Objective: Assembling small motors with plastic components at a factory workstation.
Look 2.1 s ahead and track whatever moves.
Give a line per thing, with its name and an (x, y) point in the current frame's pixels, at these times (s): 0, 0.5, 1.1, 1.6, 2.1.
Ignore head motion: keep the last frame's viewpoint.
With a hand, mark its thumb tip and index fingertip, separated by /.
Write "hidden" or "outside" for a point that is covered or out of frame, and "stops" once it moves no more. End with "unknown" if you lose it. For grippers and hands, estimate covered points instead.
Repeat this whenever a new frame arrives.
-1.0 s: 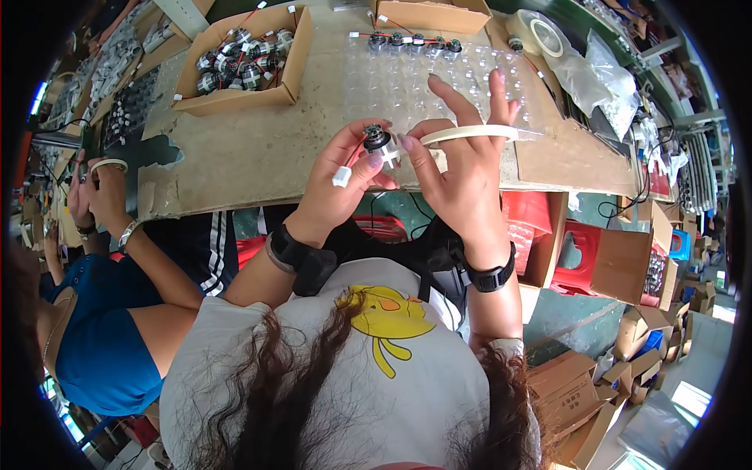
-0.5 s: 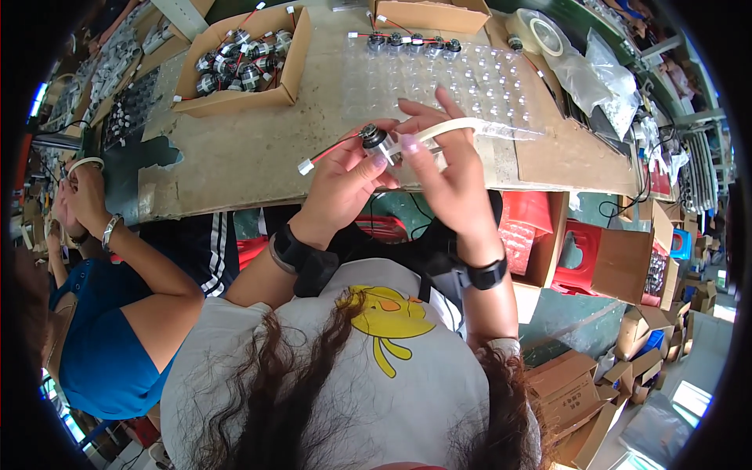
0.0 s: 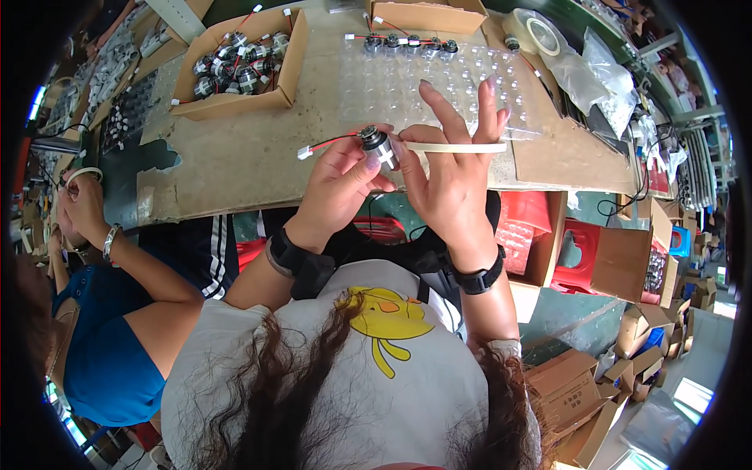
right hand: (405, 142)/(410, 137) (405, 153)/(413, 141) (398, 154)/(406, 147) (408, 156)/(413, 145) (406, 161)/(410, 145)

